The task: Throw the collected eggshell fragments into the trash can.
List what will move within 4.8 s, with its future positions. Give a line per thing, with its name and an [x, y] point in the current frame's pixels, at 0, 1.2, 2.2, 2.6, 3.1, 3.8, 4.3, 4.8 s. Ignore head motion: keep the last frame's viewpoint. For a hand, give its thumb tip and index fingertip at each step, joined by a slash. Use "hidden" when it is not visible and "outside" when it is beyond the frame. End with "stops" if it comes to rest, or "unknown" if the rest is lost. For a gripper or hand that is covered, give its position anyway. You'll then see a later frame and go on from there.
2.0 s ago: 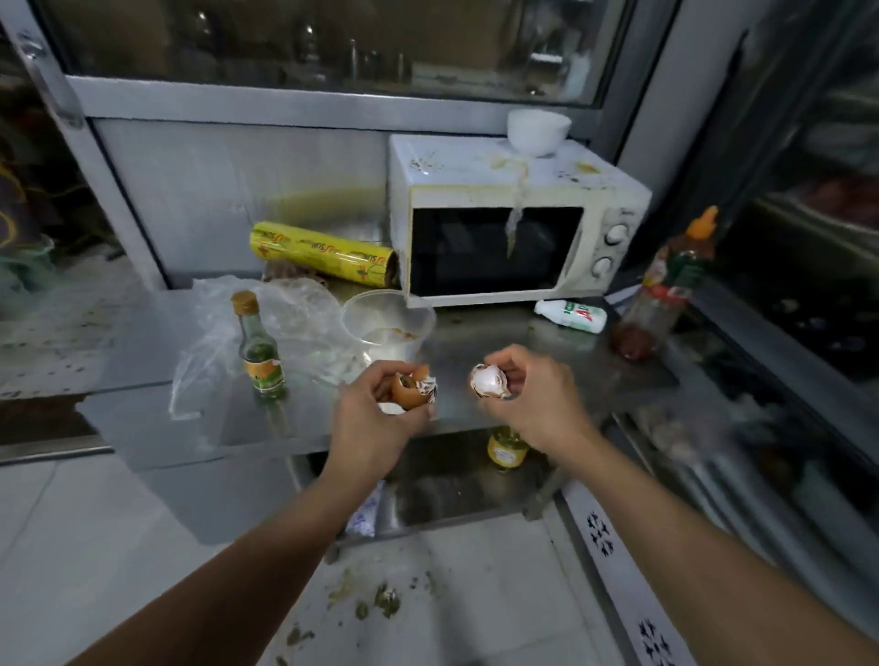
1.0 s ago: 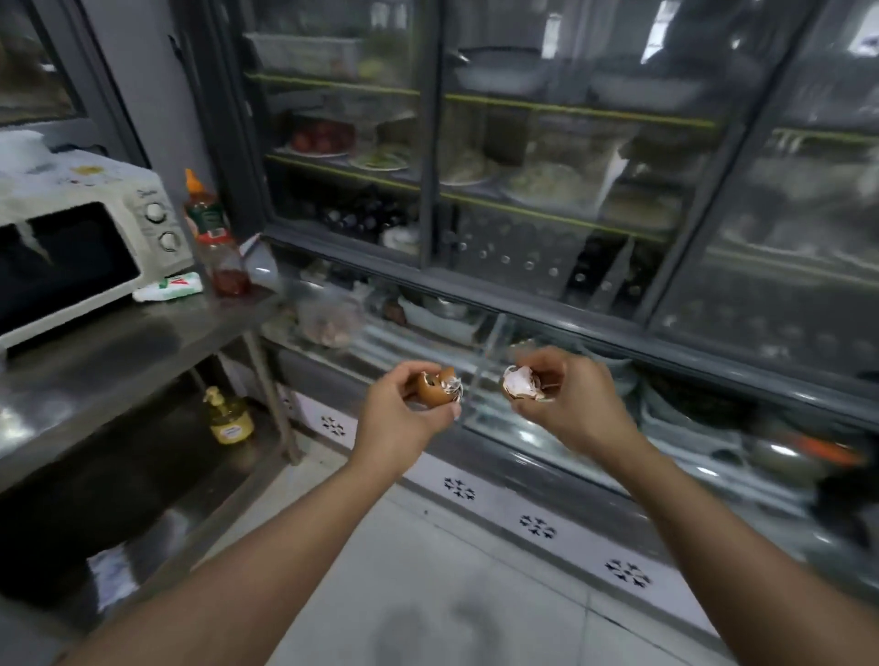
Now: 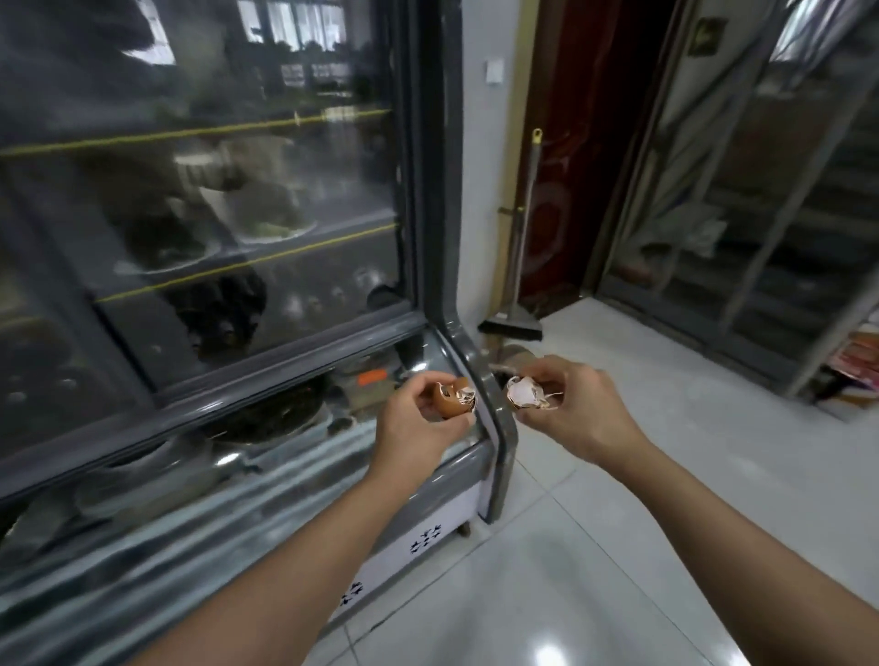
brown eggshell fragments: [455, 398] [619, 253] [538, 260] [517, 315] [503, 371] [499, 379] hidden hidden
eggshell fragments with white inside: [526, 393] [665, 244] [546, 254] [527, 306] [510, 364] [504, 377] hidden hidden
left hand: [475, 424]/[463, 388] [632, 263]/[622, 245] [545, 262]/[535, 255] [525, 317]/[514, 312] [510, 372]/[501, 368] [506, 385]/[491, 380] [514, 336]/[500, 332] [526, 271]/[511, 265]
right hand: [520, 415]/[513, 380] [660, 254]/[656, 239] [550, 259]/[540, 253] [529, 309]/[522, 307] [513, 368]/[506, 365] [510, 379]/[498, 370] [522, 331]/[510, 323] [532, 271]/[516, 260]

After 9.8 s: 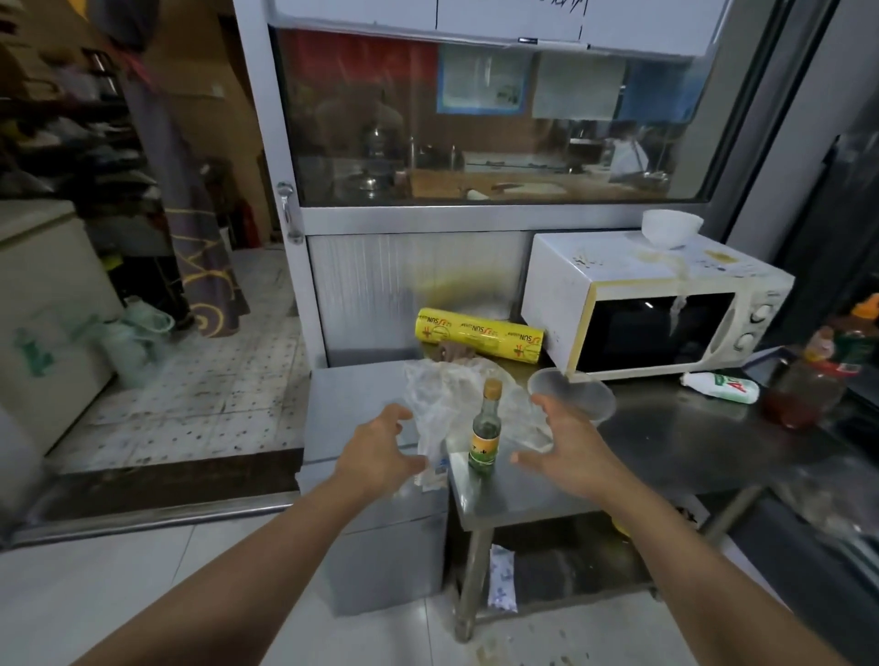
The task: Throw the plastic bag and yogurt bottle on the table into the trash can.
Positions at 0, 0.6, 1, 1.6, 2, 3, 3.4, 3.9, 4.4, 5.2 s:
clear plastic bag: [456, 405] [456, 405] [470, 414] [464, 443] [454, 374] [649, 356] [703, 327] [661, 308] [636, 329] [654, 377]
stained tissue strip: [680, 293] [680, 293] [680, 293] [680, 293] [680, 293] [680, 293] [680, 293] [680, 293] [674, 268] [729, 304]
left hand: [429, 457]/[409, 412] [441, 394]/[450, 355] [448, 419]/[474, 368] [447, 402]/[456, 404] [428, 338]/[436, 338] [622, 316]/[634, 308] [673, 293]/[686, 285] [653, 267]/[661, 265] [648, 294]/[647, 291] [663, 346]/[663, 343]
right hand: [507, 451]/[527, 389] [522, 399]/[547, 366] [522, 404]/[548, 377] [524, 418]/[552, 395] [528, 390]/[548, 364] [802, 402]/[834, 356] [841, 357]/[858, 324] [765, 282]/[770, 251] [692, 275]/[669, 257] [755, 303]/[758, 288]

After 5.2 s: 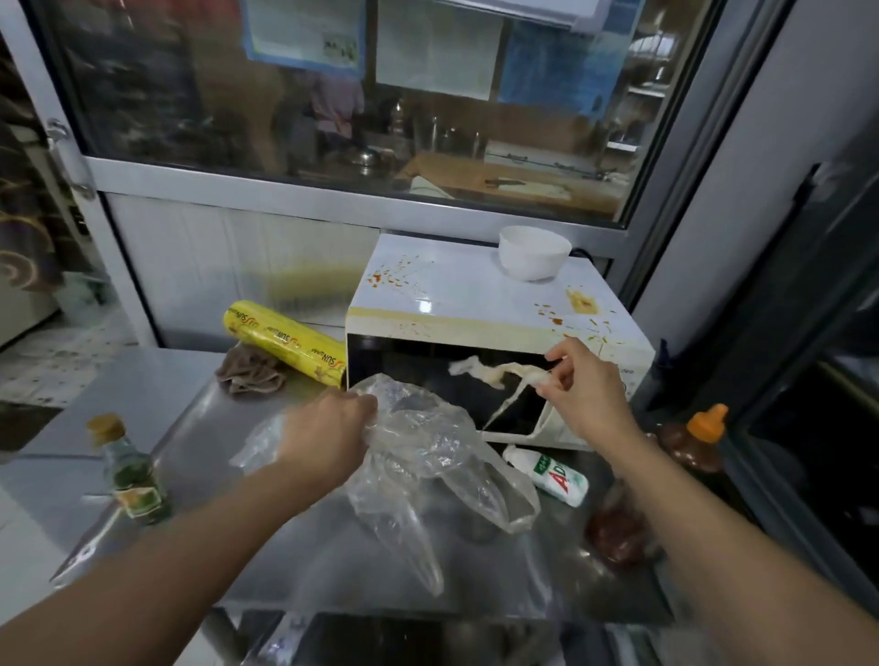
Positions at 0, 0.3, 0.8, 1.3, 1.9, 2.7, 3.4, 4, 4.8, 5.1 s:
clear plastic bag: [405, 453] [428, 488] [455, 513] [466, 524] [454, 520] [472, 572] outside hidden hidden hidden
white yogurt bottle: [548, 475] [548, 475] [548, 475] [535, 468] [537, 450] [642, 502] hidden hidden hidden hidden
stained tissue strip: [508, 376] [529, 452] [532, 493] [529, 495] [528, 482] [592, 551] hidden hidden hidden hidden
left hand: [355, 422]/[365, 416] [386, 454]/[390, 452] [407, 491]/[413, 486] [417, 498]/[428, 494] [402, 497]/[409, 490] [408, 509]/[421, 503] outside unknown
right hand: [536, 384]/[544, 364] [565, 444]/[563, 448] [556, 486]/[562, 447] [540, 499]/[548, 456] [542, 484]/[549, 440] [621, 562]/[664, 494] unknown

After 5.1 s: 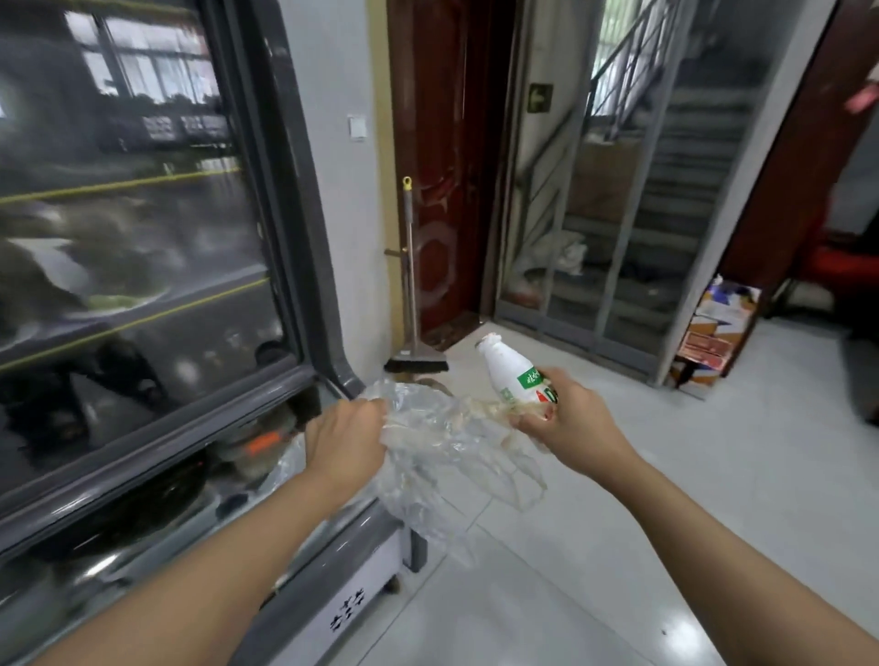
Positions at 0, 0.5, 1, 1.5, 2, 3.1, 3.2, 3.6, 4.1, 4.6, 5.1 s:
clear plastic bag: [426, 446] [517, 364] [475, 324] [448, 310] [430, 326] [409, 415] [410, 421] [410, 434] stops
white yogurt bottle: [516, 373] [571, 295] [509, 271] [476, 259] [440, 281] [411, 388] [410, 394] [404, 416] [411, 423] stops
stained tissue strip: [497, 411] [563, 320] [505, 288] [474, 272] [441, 291] [417, 396] [416, 402] [411, 423] [416, 430] [416, 430] hidden
left hand: [366, 433]/[374, 430] [490, 349]/[499, 344] [456, 308]/[458, 305] [437, 295]/[437, 294] [417, 309]/[417, 313] [404, 405]/[403, 407] [406, 410]/[402, 412] [409, 423]/[394, 423] [410, 416]/[395, 415] [411, 354]/[395, 355] [416, 308]/[396, 309]
right hand: [510, 415]/[530, 372] [573, 318]/[578, 292] [511, 284]/[515, 265] [480, 267]/[478, 257] [448, 285]/[440, 277] [417, 391]/[413, 385] [417, 397]/[412, 391] [411, 419]/[405, 410] [414, 414]/[405, 405] [413, 350]/[402, 345] [414, 299]/[395, 292]

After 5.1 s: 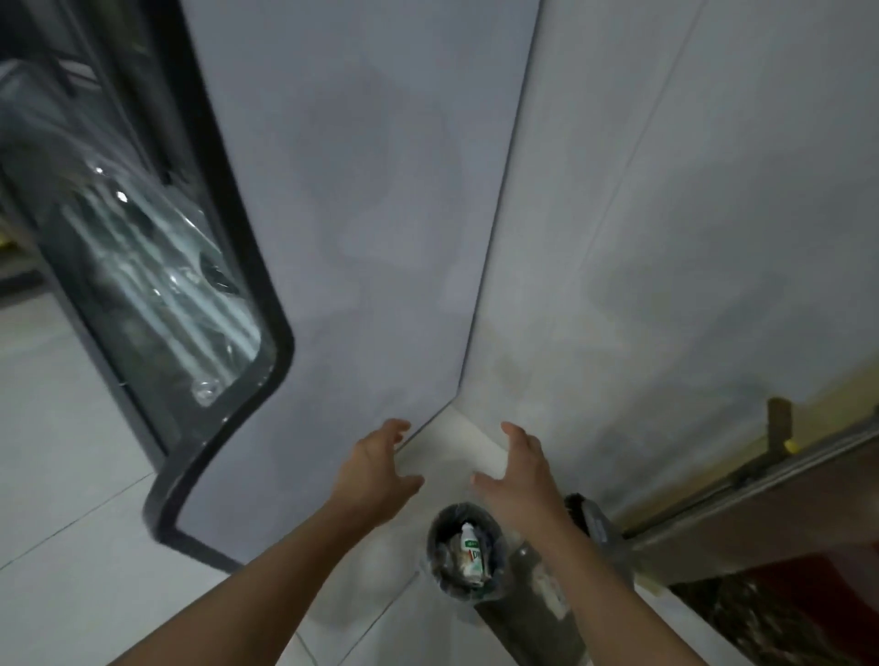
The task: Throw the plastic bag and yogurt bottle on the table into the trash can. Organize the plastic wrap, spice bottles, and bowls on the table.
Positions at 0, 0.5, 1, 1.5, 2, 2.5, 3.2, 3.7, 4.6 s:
left hand: [424, 473]/[407, 420] [97, 537]/[72, 448] outside unknown
right hand: [471, 469]/[501, 417] [201, 517]/[268, 415] outside outside outside outside outside outside outside

